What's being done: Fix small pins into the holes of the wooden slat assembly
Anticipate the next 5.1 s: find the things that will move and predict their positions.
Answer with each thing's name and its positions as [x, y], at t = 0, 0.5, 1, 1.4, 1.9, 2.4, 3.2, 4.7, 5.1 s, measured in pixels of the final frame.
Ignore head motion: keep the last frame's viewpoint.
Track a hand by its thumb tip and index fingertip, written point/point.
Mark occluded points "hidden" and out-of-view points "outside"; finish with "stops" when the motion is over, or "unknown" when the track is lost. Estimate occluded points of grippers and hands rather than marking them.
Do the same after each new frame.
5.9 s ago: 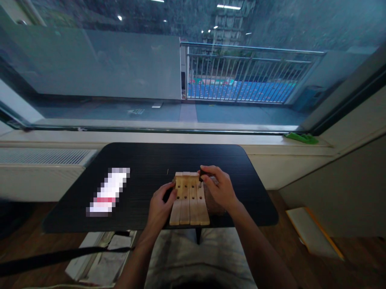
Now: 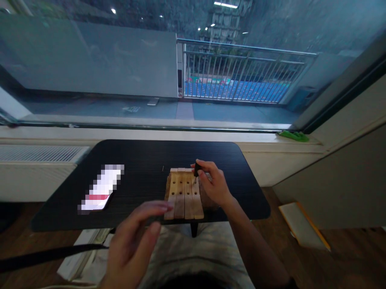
left hand: [156, 211]/[160, 206] [169, 185]/[170, 183] [171, 186]/[171, 183] [171, 186]/[171, 183] [165, 186]/[167, 185] [171, 186]/[172, 183] stops

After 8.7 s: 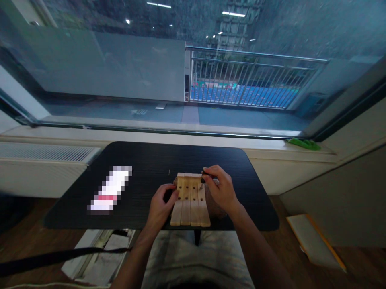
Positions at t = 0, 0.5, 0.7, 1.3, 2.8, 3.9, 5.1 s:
right hand: [205, 176]/[200, 174] [204, 175]/[200, 172] [204, 174]/[200, 172] [202, 177]/[196, 172] [202, 174]/[199, 170] [199, 175]/[197, 169] [196, 174]/[196, 169]

